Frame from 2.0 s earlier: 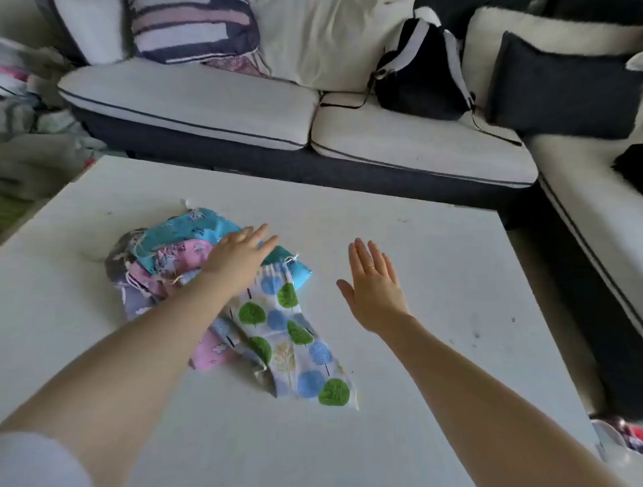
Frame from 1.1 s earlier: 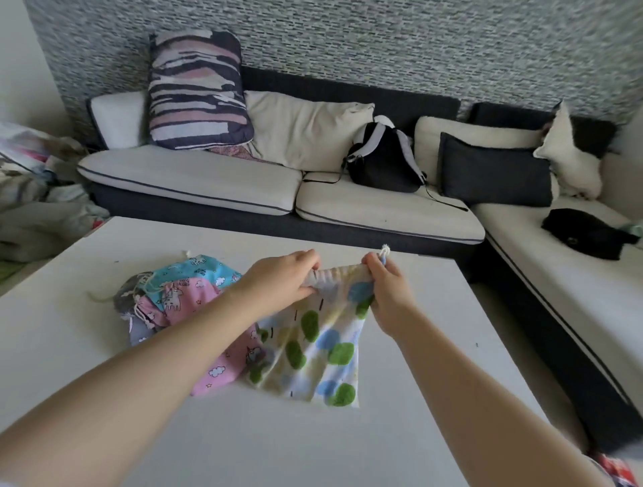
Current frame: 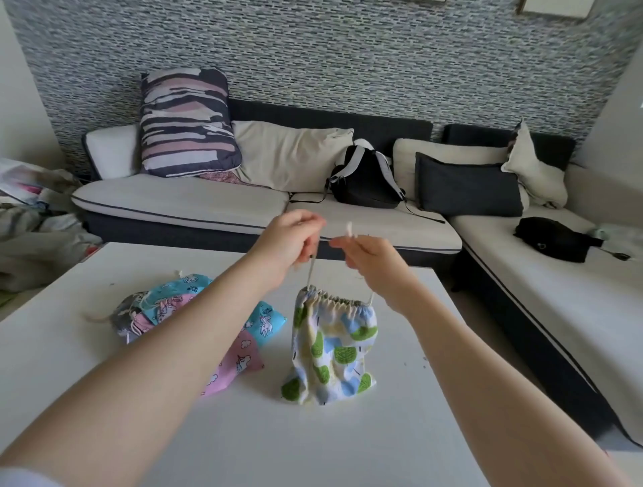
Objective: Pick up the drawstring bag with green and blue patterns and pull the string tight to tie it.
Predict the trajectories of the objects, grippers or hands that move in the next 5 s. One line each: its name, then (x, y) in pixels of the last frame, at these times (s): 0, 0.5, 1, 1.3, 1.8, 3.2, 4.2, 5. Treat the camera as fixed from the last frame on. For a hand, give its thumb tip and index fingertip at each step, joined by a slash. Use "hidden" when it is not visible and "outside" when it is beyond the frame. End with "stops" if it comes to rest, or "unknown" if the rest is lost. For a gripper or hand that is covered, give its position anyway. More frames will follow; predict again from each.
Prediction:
white drawstring bag with green and blue tree pattern: (331, 347) (337, 353) (315, 349) (312, 350) (307, 342) (299, 350) (306, 367) (306, 360)
left hand: (320, 222)/(324, 224) (337, 266)/(349, 284) (273, 242)/(282, 259) (316, 241)/(331, 257) (332, 240)/(334, 261) (302, 250)/(311, 257) (314, 262)/(316, 261) (298, 244)/(303, 247)
right hand: (342, 239)/(328, 251) (351, 224)/(337, 236) (393, 274)/(382, 272) (338, 235)/(337, 257) (325, 197)/(314, 214) (315, 318)/(322, 330) (327, 256)/(309, 287) (342, 251)/(338, 250)

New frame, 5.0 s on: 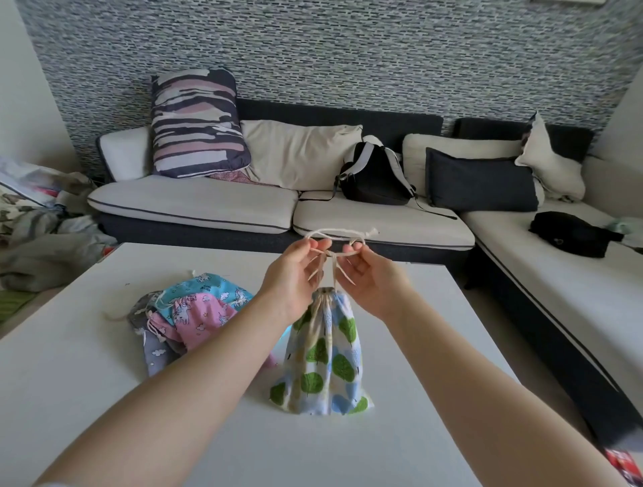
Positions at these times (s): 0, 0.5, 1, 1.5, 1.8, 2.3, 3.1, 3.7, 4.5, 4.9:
white drawstring bag with green and blue tree pattern: (321, 358) (329, 366) (330, 374) (324, 369) (327, 367) (326, 376) (325, 376) (324, 371) stops
left hand: (311, 243)/(317, 245) (289, 268)/(297, 268) (298, 291)/(289, 309) (340, 274)/(348, 287) (345, 278)/(347, 290) (329, 297)/(327, 310) (340, 282)/(330, 302) (329, 296)/(328, 292) (337, 288)/(327, 290) (296, 296)/(296, 283)
right hand: (355, 249)/(351, 249) (374, 280)/(361, 286) (370, 294)/(364, 301) (350, 273)/(351, 295) (338, 259)/(341, 293) (375, 257)/(379, 260) (332, 296)/(321, 274) (340, 286)/(341, 285) (344, 292)/(341, 295) (360, 302)/(350, 300)

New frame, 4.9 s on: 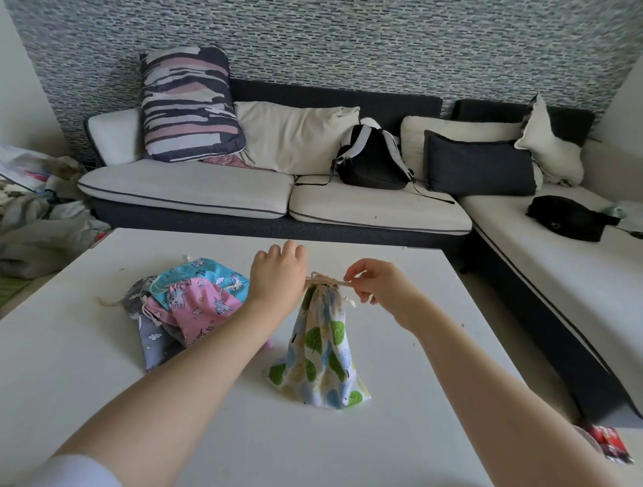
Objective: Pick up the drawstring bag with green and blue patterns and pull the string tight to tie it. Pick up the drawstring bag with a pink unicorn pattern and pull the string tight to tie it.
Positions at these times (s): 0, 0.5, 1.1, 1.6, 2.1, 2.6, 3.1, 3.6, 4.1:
white drawstring bag with green and blue tree pattern: (320, 351) (324, 339) (337, 343) (378, 304) (389, 288) (371, 338) stops
pink unicorn drawstring bag: (206, 309) (206, 309) (206, 309) (206, 309) (206, 309) (213, 315) (294, 338) (312, 317) (339, 341)
left hand: (291, 279)/(291, 266) (303, 254)/(307, 264) (301, 245)/(301, 264) (365, 235)/(369, 229) (323, 290)/(326, 290) (252, 315)/(249, 317) (314, 340)/(312, 351) (304, 275)/(313, 279) (349, 350)/(339, 298)
right hand: (355, 285)/(345, 283) (362, 266)/(360, 274) (372, 259)/(375, 266) (411, 255)/(404, 238) (359, 334)/(352, 317) (303, 308)/(299, 311) (297, 311)/(295, 319) (320, 293)/(316, 289) (355, 311)/(338, 287)

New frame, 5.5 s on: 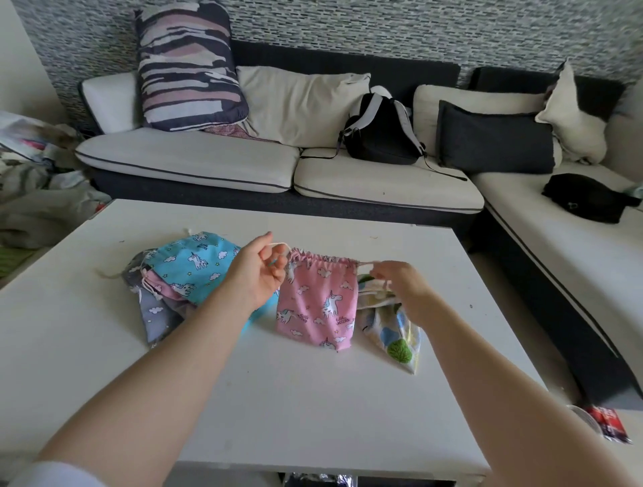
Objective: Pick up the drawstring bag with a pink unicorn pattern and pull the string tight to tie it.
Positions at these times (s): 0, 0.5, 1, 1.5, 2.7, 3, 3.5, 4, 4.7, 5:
pink unicorn drawstring bag: (318, 300) (324, 314) (324, 315) (325, 324) (315, 337) (311, 334) (312, 332) (315, 337) (331, 319) (326, 318)
left hand: (277, 237)/(271, 251) (232, 246)/(241, 256) (321, 187)/(312, 214) (345, 242)/(355, 246) (330, 242)/(334, 260) (332, 244)/(340, 256) (330, 258)/(336, 259) (347, 249)/(349, 253) (323, 220)/(335, 227) (288, 232)/(295, 235)
right hand: (376, 267)/(371, 278) (418, 259)/(415, 269) (327, 225)/(333, 228) (346, 210)/(336, 217) (338, 248)/(339, 258) (335, 261)/(336, 275) (337, 267)/(331, 272) (341, 260)/(325, 274) (368, 235)/(363, 231) (397, 243)/(394, 242)

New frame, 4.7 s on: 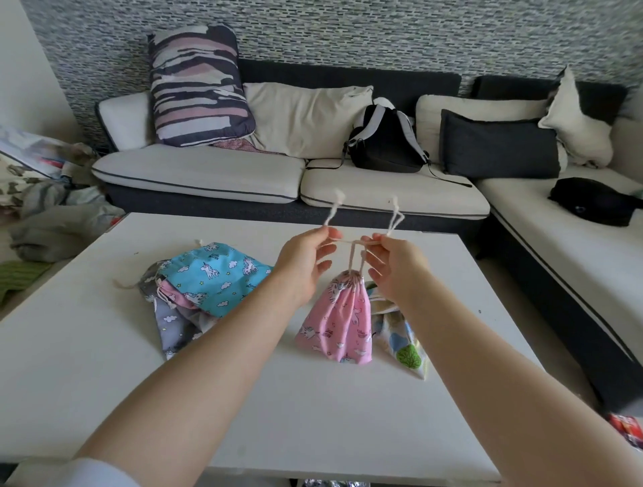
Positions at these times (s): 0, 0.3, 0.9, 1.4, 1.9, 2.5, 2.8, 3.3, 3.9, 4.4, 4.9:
pink unicorn drawstring bag: (341, 321) (334, 324) (359, 347) (347, 345) (347, 351) (345, 356) (336, 352) (348, 369) (346, 350) (357, 354) (351, 334)
left hand: (331, 227)/(342, 234) (297, 240)/(304, 242) (324, 281)/(310, 298) (346, 252)/(351, 267) (349, 255)/(353, 270) (355, 273)/(335, 293) (345, 267)/(337, 285) (342, 282)/(343, 294) (331, 274)/(328, 273) (342, 276)/(340, 265) (310, 272)/(302, 272)
right hand: (374, 242)/(369, 238) (402, 248)/(399, 248) (378, 259)/(367, 270) (351, 254)/(351, 265) (347, 250)/(347, 262) (337, 224)/(329, 234) (355, 258)/(336, 242) (339, 290)/(336, 277) (341, 283)/(334, 290) (347, 274)/(345, 276) (359, 283)/(355, 274)

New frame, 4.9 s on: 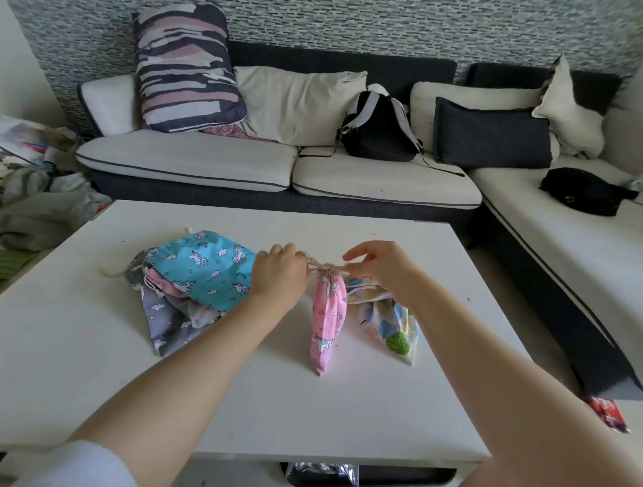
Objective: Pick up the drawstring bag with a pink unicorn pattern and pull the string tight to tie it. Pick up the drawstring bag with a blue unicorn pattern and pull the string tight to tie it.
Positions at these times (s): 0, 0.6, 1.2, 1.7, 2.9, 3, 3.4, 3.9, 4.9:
pink unicorn drawstring bag: (328, 318) (335, 274) (348, 275) (333, 315) stops
blue unicorn drawstring bag: (208, 269) (208, 269) (208, 269) (226, 268) (307, 287) (310, 293) (308, 272) (335, 252) (328, 287)
left hand: (299, 260)/(291, 260) (328, 244)/(320, 267) (334, 310)/(334, 318) (254, 287)/(237, 278) (275, 250)/(295, 278) (294, 249)/(306, 266) (304, 237)/(310, 231) (303, 168)/(321, 189) (246, 205)/(244, 208)
right hand: (348, 270)/(344, 262) (360, 252)/(361, 247) (351, 322)/(354, 305) (300, 266)/(301, 273) (322, 259)/(317, 254) (325, 266)/(322, 261) (339, 214)/(316, 223) (359, 171)/(350, 177) (423, 201)/(415, 215)

